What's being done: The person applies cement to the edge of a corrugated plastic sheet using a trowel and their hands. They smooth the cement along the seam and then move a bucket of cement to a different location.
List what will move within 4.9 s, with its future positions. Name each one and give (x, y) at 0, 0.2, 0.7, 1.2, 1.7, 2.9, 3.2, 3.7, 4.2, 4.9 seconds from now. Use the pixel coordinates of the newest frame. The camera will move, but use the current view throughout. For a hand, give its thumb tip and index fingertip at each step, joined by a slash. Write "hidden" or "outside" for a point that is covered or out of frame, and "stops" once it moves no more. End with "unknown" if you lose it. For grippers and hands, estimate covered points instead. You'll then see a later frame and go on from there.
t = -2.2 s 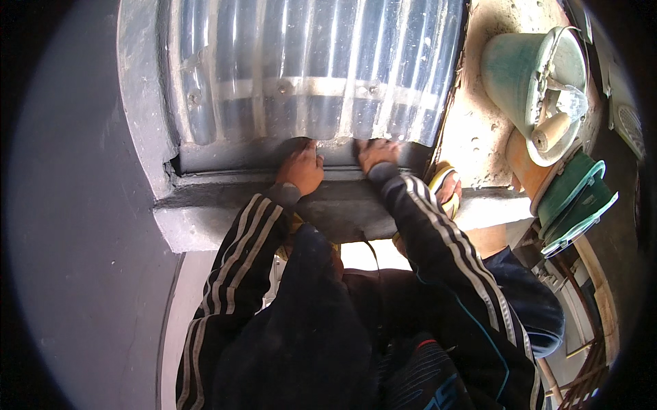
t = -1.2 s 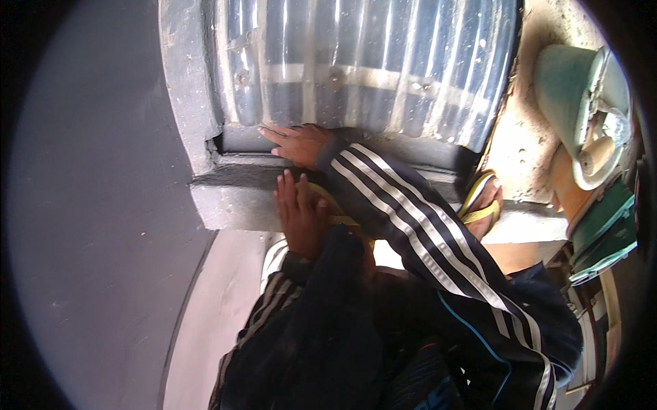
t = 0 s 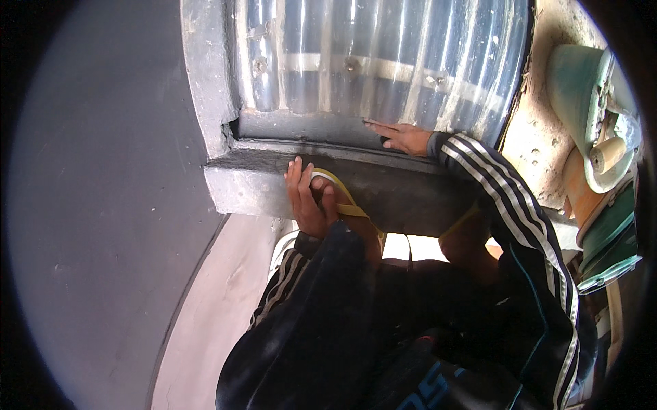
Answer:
small dark rag: (385, 138) (383, 129) (382, 131) (383, 128) (380, 128) (397, 146) (399, 138) (383, 141) (383, 138) (383, 130)
left hand: (326, 186)/(310, 166) (328, 186)/(310, 166) (328, 187)/(311, 166) (329, 187)/(312, 167) (329, 187)/(311, 167) (406, 152)/(382, 128) (393, 146)/(373, 123) (373, 144)/(366, 118) (378, 147)/(370, 123) (370, 136)/(366, 119)
right hand: (384, 144)/(367, 126) (388, 139)/(377, 124) (375, 133)/(394, 127) (376, 137)/(378, 143) (381, 136)/(384, 139) (439, 170)/(443, 148) (393, 144)/(407, 129) (387, 145)/(385, 130) (385, 151)/(378, 137) (376, 141)/(377, 143)

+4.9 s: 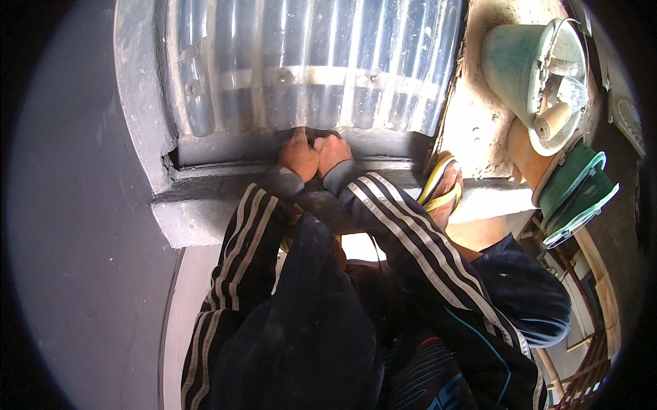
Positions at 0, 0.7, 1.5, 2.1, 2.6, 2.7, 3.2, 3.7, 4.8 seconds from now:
metal trowel with wooden handle: (565, 105) (565, 105) (565, 105) (614, 128) (507, 192) (460, 180) (404, 165) (402, 139) (381, 134)
left hand: (309, 144)/(302, 128) (306, 155)/(308, 132) (309, 150)/(309, 131) (311, 148)/(310, 132) (303, 149)/(293, 131) (295, 154)/(284, 136) (302, 151)/(286, 130) (313, 153)/(293, 128) (311, 147)/(298, 125)
right hand: (316, 148)/(317, 149) (365, 159)/(359, 153) (569, 103)/(563, 103) (597, 165)/(609, 157) (532, 235)/(537, 198) (500, 219)/(494, 192) (422, 188)/(419, 179) (419, 163)/(411, 141) (398, 149)/(400, 136)

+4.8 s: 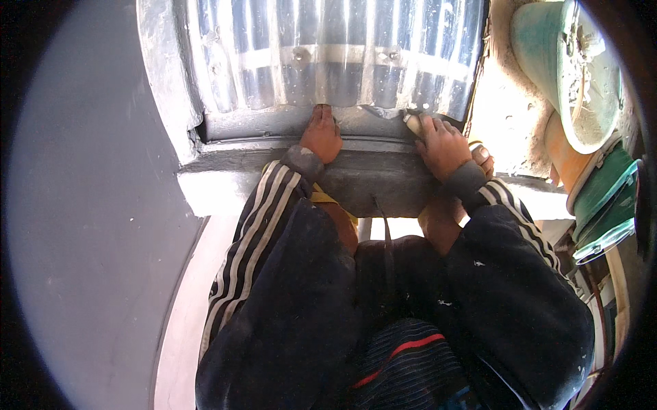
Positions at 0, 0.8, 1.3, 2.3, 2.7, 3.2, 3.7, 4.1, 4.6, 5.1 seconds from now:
small dark rag: hidden hidden hidden (350, 122) (348, 116) (349, 115) (356, 112) (366, 110) (381, 113) (377, 111)
left hand: (335, 127)/(323, 105) (338, 129)/(327, 107) (342, 130)/(333, 110) (359, 126)/(337, 109) (346, 120)/(323, 108) (349, 116)/(324, 106) (358, 113)/(334, 107) (366, 118)/(351, 101) (387, 119)/(357, 107) (379, 117)/(352, 105)
right hand: (423, 133)/(425, 118) (436, 141)/(429, 116) (434, 138)/(425, 114) (424, 137)/(420, 116) (424, 135)/(418, 113) (426, 136)/(418, 114) (419, 138)/(420, 117) stops

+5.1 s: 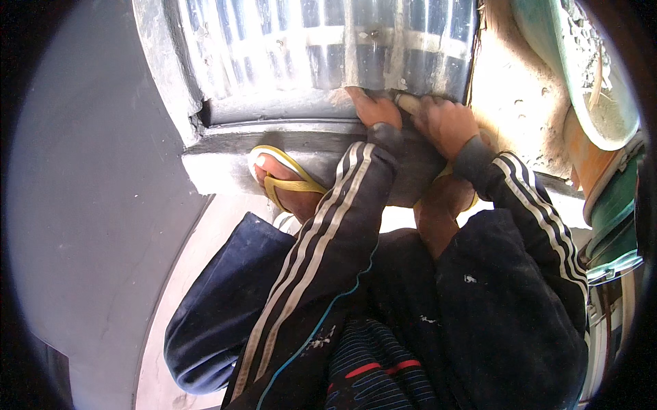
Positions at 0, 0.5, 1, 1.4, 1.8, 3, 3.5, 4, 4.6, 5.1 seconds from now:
metal trowel with wooden handle: (397, 98) (396, 98) (398, 100) (389, 98) (382, 99) (386, 107) (389, 123) (420, 135) hidden (536, 197)
small dark rag: (378, 94) (376, 94) (390, 101) (339, 100) (326, 94) (329, 95) (325, 101) hidden hidden (324, 152)
left hand: (379, 100)/(353, 88) (375, 87)/(353, 81) (401, 110)/(388, 96) (341, 108)/(333, 95) (320, 88)/(310, 87) (331, 97)/(331, 95) (331, 107)/(331, 107) (280, 91)/(302, 93) (234, 196)/(244, 157) (334, 163)/(336, 139)
right hand: (419, 119)/(429, 104) (417, 117)/(431, 114) (415, 115)/(430, 108) (419, 117)/(432, 105) (417, 119)/(426, 102) (427, 127)/(440, 110) (442, 141)/(450, 123) (498, 186)/(504, 154) unknown

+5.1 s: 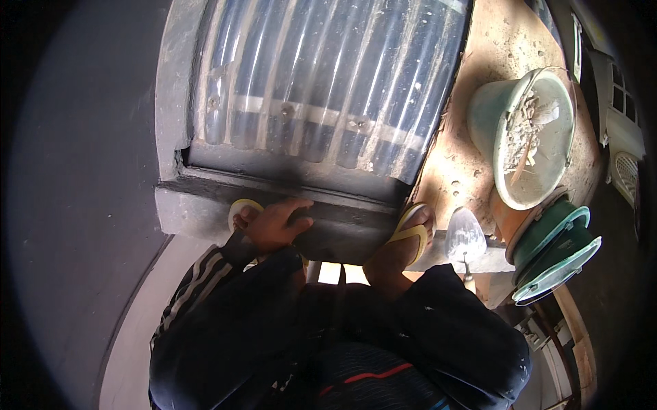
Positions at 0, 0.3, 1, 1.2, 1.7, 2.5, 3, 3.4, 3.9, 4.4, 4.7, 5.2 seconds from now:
metal trowel with wooden handle: (466, 248) (472, 214) (465, 207) stops
small dark rag: (300, 214) (290, 188) (295, 192) (301, 198) (348, 182) (299, 173) (318, 171) (361, 178) (330, 171) (331, 167) (328, 171) hidden
left hand: (309, 224)/(310, 205) (301, 213)/(301, 189) (306, 221)/(304, 206) (313, 220)/(307, 203) (286, 223)/(280, 198) (293, 217)/(286, 195) (297, 213)/(291, 190) (303, 198)/(291, 174) (307, 174)/(300, 155) (305, 168)/(298, 157) (308, 170)/(302, 159) (319, 169)/(313, 172)
right hand: (477, 289)/(479, 282) (474, 254)/(475, 248) (443, 248)/(438, 227) (378, 237)/(372, 200) (346, 187)/(345, 163) (303, 182)/(299, 167) (321, 178)/(317, 164) (359, 175)/(373, 169) (332, 175)/(334, 171) (328, 174)/(330, 179) (328, 179)/(331, 181) (512, 183)/(513, 169)

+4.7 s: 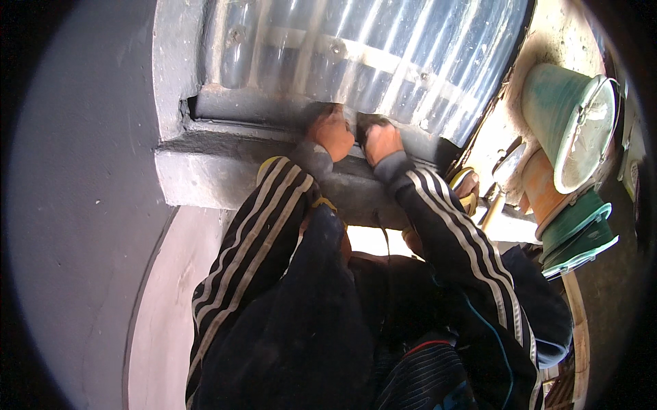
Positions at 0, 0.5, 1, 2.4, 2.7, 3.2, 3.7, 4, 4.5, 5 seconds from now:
small dark rag: (368, 123) hidden hidden (292, 116) (375, 126) hidden hidden hidden hidden hidden
left hand: (348, 120)/(339, 108) (360, 120)/(350, 123) (323, 132)/(321, 113) (274, 127)/(273, 110) (274, 128)/(275, 112) (281, 125)/(279, 112) (263, 129)/(256, 115) (286, 129)/(281, 110) (299, 131)/(288, 98) (328, 87)/(336, 48)
right hand: (368, 133)/(369, 134) (576, 175)/(576, 162) (345, 164)/(343, 135) (291, 135)/(306, 114) (369, 132)/(381, 122) (391, 186)/(381, 168) (582, 324)/(595, 279) (565, 330)/(564, 293) (467, 266)/(462, 255) (537, 279)/(540, 252)

